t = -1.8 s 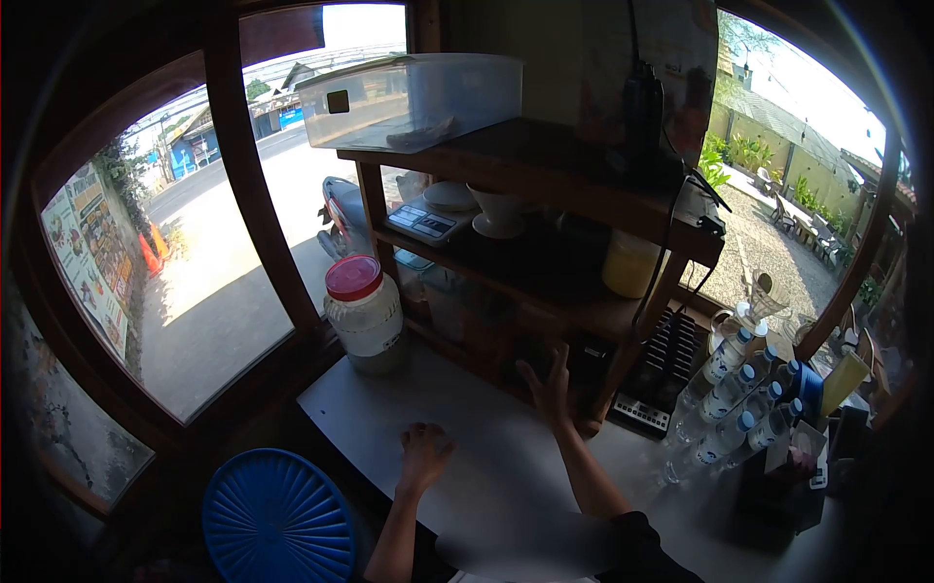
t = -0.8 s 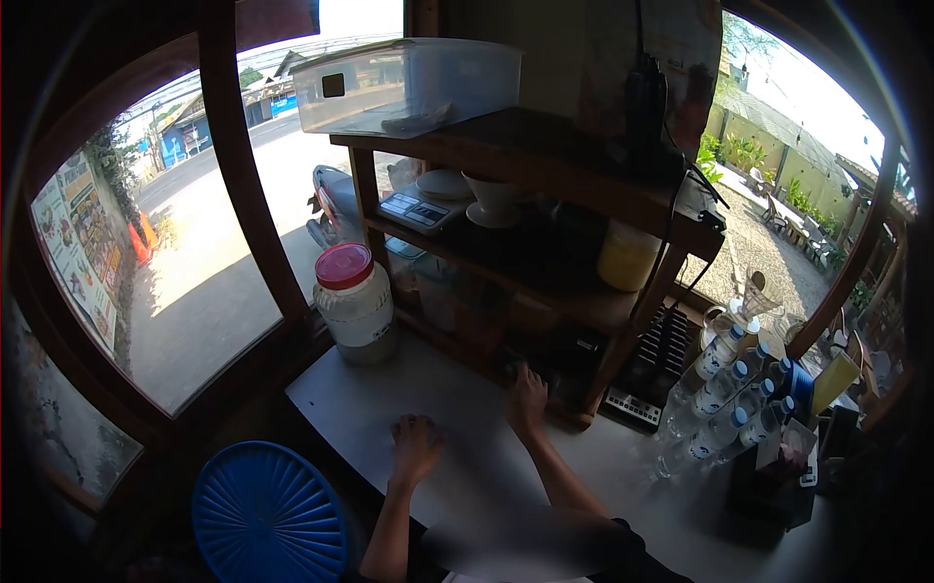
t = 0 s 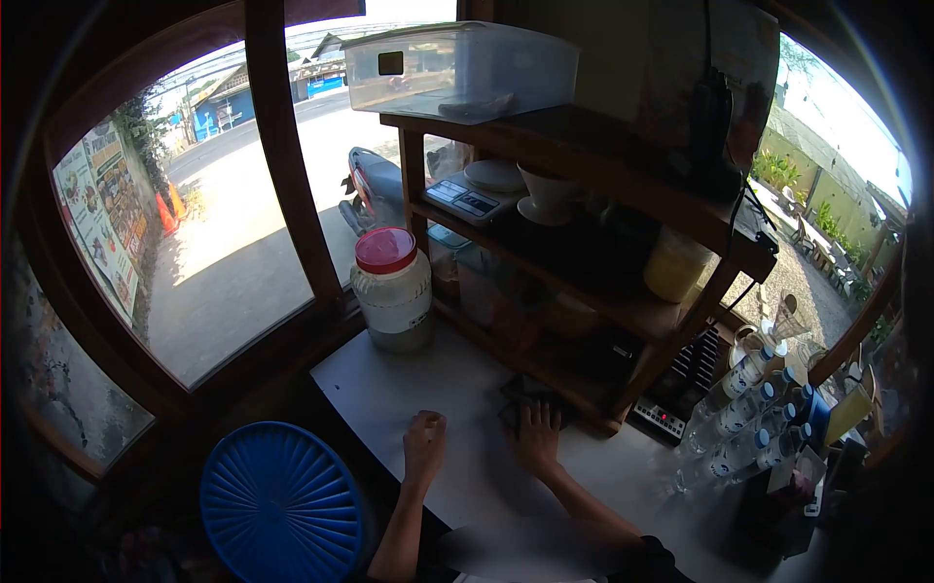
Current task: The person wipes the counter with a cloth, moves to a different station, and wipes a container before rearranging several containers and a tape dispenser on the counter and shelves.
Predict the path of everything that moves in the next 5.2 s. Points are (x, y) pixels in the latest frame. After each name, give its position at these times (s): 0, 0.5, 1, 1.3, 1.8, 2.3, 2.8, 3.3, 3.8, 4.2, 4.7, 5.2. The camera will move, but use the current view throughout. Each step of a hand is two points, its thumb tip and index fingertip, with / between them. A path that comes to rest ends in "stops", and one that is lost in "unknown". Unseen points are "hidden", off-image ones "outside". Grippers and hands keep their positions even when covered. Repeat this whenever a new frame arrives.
dark gray cloth: (528, 401) (446, 379) (447, 352) (379, 382) (344, 369) (440, 401) (340, 368) (389, 456) (525, 423) (406, 410) (588, 471) (430, 461)
left hand: (444, 421)/(440, 418) (395, 418)/(395, 417) (400, 419)/(395, 416) (396, 438)/(376, 424) (366, 456)/(356, 447) (357, 455)/(349, 447) (357, 457)/(352, 450) (352, 455)/(352, 449) (359, 455)/(359, 449) (354, 452)/(356, 449) (359, 452)/(358, 448) (362, 454)/(361, 450)
right hand: (504, 428)/(522, 406) (458, 401)/(446, 381) (443, 370)/(438, 352) (385, 409)/(375, 391) (348, 399)/(338, 388) (449, 404)/(445, 390) (326, 402)/(326, 378) (392, 494)/(375, 476) (510, 442)/(514, 418) (396, 458)/(392, 422) (593, 472)/(588, 446) (416, 483)/(416, 449)

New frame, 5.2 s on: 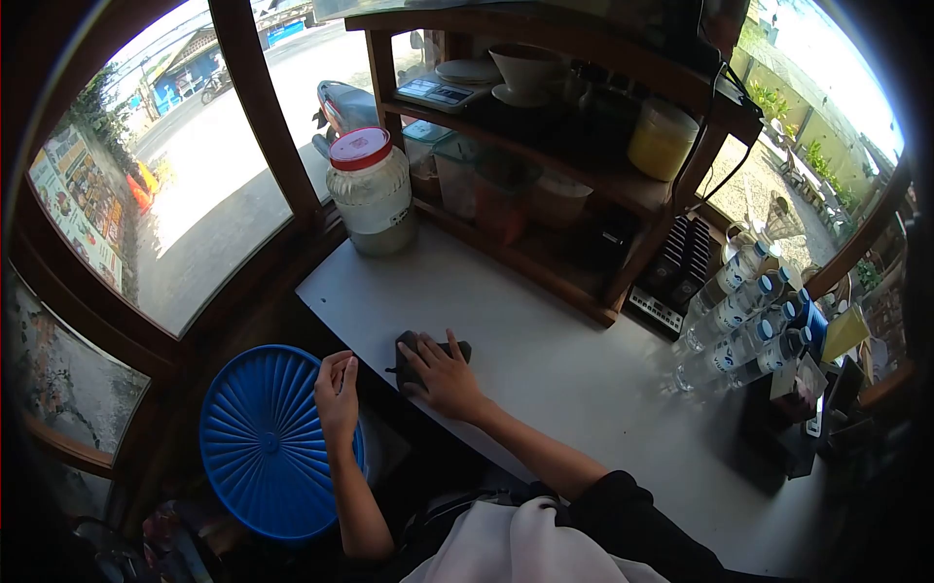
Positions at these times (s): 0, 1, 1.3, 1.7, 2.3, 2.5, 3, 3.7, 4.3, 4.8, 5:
dark gray cloth: (423, 360) (506, 434) (644, 319) (562, 311) (657, 354) (654, 343) (477, 455) (584, 362) (585, 399) (606, 360) (503, 431)
left hand: (352, 358)/(351, 356) (472, 364)/(462, 351) (471, 362)/(463, 352) (471, 363)/(463, 352) (466, 367)/(461, 353) (468, 367)/(461, 353) (411, 354)/(431, 338) (428, 355)/(439, 344) (433, 353)/(441, 345) (433, 352)/(442, 346) (426, 349)/(437, 342)
right hand: (412, 387)/(408, 348) (533, 454)/(523, 428) (622, 343)/(642, 316) (572, 352)/(566, 331) (655, 379)/(660, 353) (634, 357)/(639, 335) (495, 470)/(475, 449) (574, 384)/(578, 354) (595, 407)/(599, 392) (576, 390)/(584, 360) (497, 472)/(488, 443)

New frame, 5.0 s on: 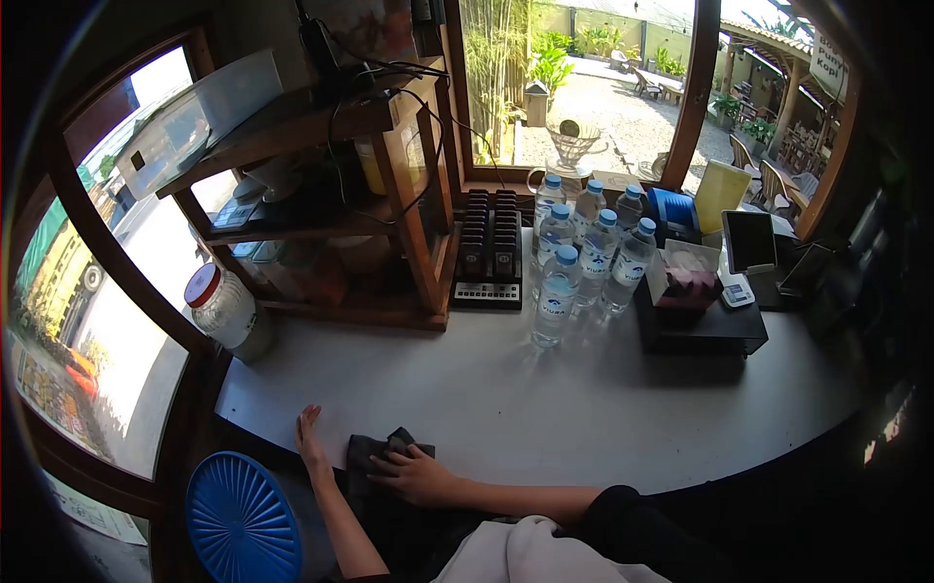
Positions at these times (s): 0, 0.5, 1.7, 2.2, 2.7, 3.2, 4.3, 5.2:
dark gray cloth: (382, 455) (605, 369) (494, 331) (477, 333) (444, 363) (367, 453) (613, 437) (727, 412)
left hand: (300, 414)/(312, 406) (317, 408)/(320, 405) (328, 412)/(329, 412) (332, 406)/(332, 407) (305, 423)/(310, 419) (299, 416)/(308, 413) (426, 409)/(435, 405) (737, 379)/(729, 384)
right hand: (395, 490)/(375, 469) (588, 401)/(594, 375) (469, 339)/(494, 314) (456, 359)/(451, 331) (450, 382)/(450, 374) (369, 487)/(351, 465) (605, 469)/(598, 444) (725, 436)/(719, 416)

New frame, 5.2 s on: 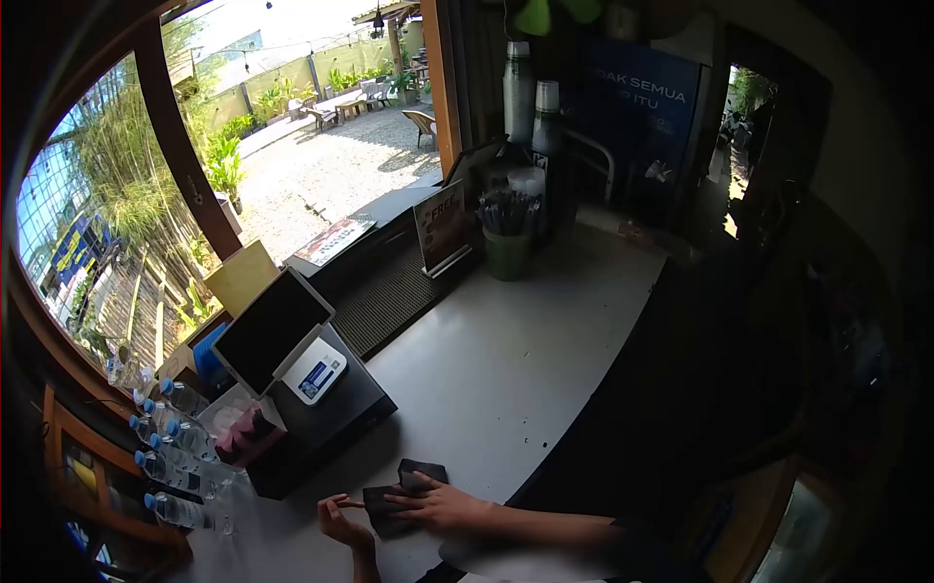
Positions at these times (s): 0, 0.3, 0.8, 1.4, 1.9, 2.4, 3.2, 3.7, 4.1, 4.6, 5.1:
dark gray cloth: (401, 494) (431, 378) (472, 305) (588, 283) (621, 298) (743, 298) (796, 289) (808, 283) (832, 273) (838, 264) (850, 276)
left hand: (329, 504)/(345, 497) (413, 434)/(428, 441) (407, 423)/(424, 429) (411, 412)/(418, 419) (606, 288)/(609, 308) (736, 296)/(730, 290) (803, 271)/(802, 275) (813, 270)/(812, 271) (828, 275)/(828, 270) (841, 259)/(843, 255) (848, 265)/(850, 267)
right hand: (421, 515)/(389, 508) (436, 408)/(416, 392) (463, 323)/(463, 301) (588, 299)/(579, 280) (622, 314)/(616, 296) (752, 303)/(742, 307) (803, 296)/(800, 297) (818, 300)/(813, 298) (830, 276)/(840, 272) (838, 269)/(839, 269) (856, 279)/(857, 281)

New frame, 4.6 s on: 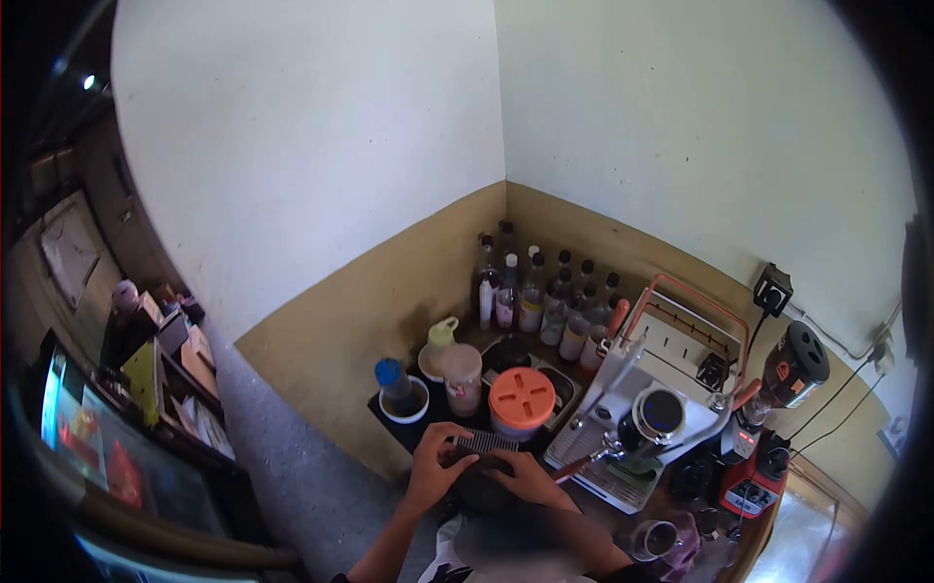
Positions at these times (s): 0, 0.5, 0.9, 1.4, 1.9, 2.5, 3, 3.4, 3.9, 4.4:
dark gray cloth: (480, 475) (508, 378) (531, 394) (522, 406) (521, 403) (551, 392) (498, 321) (505, 345) (612, 383) (549, 419)
clear container with orange lid: (521, 404) (521, 404) (521, 404) (515, 405) (513, 400) (495, 351) (477, 371) (494, 401) (495, 389) (501, 390)
left hand: (476, 457)/(467, 434) (480, 368)/(485, 357) (519, 420)/(506, 373) (510, 420)/(503, 391) (515, 428)/(501, 381) (470, 366)/(463, 322) (485, 405)/(462, 321) (488, 433)/(467, 346) (486, 436)/(466, 346) (492, 440)/(466, 351)
right hand: (488, 473)/(487, 459) (529, 362)/(532, 354) (528, 375)/(552, 369) (515, 393)/(548, 377) (513, 390)/(548, 374) (586, 350)/(574, 349) (492, 365)/(485, 315) (498, 376)/(486, 320) (586, 414)/(574, 381) (567, 453)/(558, 419)

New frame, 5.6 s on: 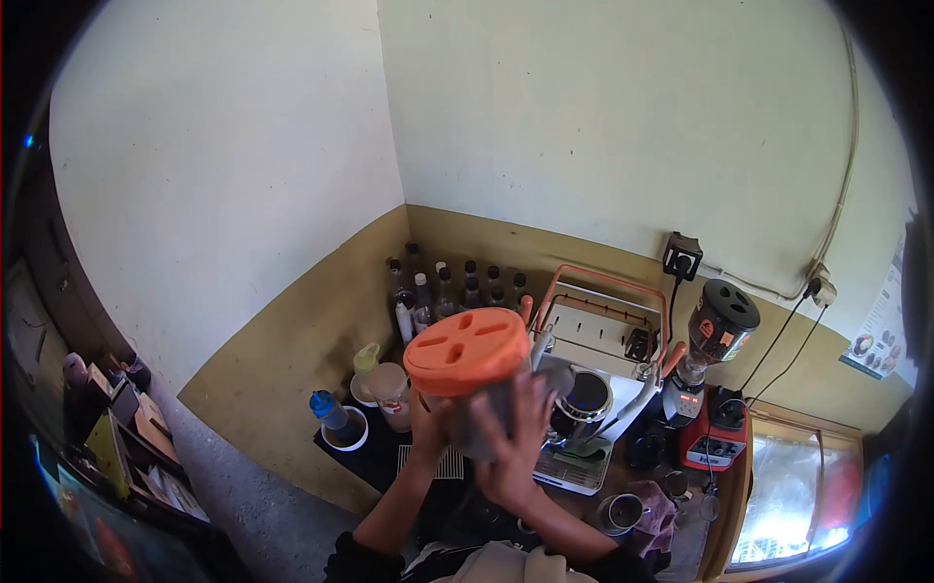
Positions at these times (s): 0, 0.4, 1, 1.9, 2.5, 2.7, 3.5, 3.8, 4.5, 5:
dark gray cloth: (493, 415) (475, 420) (513, 426) (539, 402) (505, 424) (497, 431) (582, 440) (671, 427) (785, 469) (786, 529)
clear container with orange lid: (467, 372) (438, 388) (454, 408) (458, 433) (457, 404) (476, 394) (533, 398) (569, 439) (698, 487) (736, 508)
left hand: (446, 402)/(436, 363) (401, 414)/(415, 372) (403, 420)/(431, 385) (411, 431)/(435, 391) (440, 427)/(429, 383) (463, 424)/(450, 384) (479, 409)/(517, 379) (523, 430)/(559, 405) (655, 476)/(675, 449) (718, 489)/(727, 462)
right hand: (479, 436)/(480, 393) (472, 454)/(444, 417) (495, 448)/(500, 399) (518, 427)/(513, 394) (473, 457)/(482, 405) (488, 476)/(454, 444) (565, 468)/(581, 423) (659, 433)/(652, 418) (775, 479)/(780, 446) (755, 554)/(792, 507)

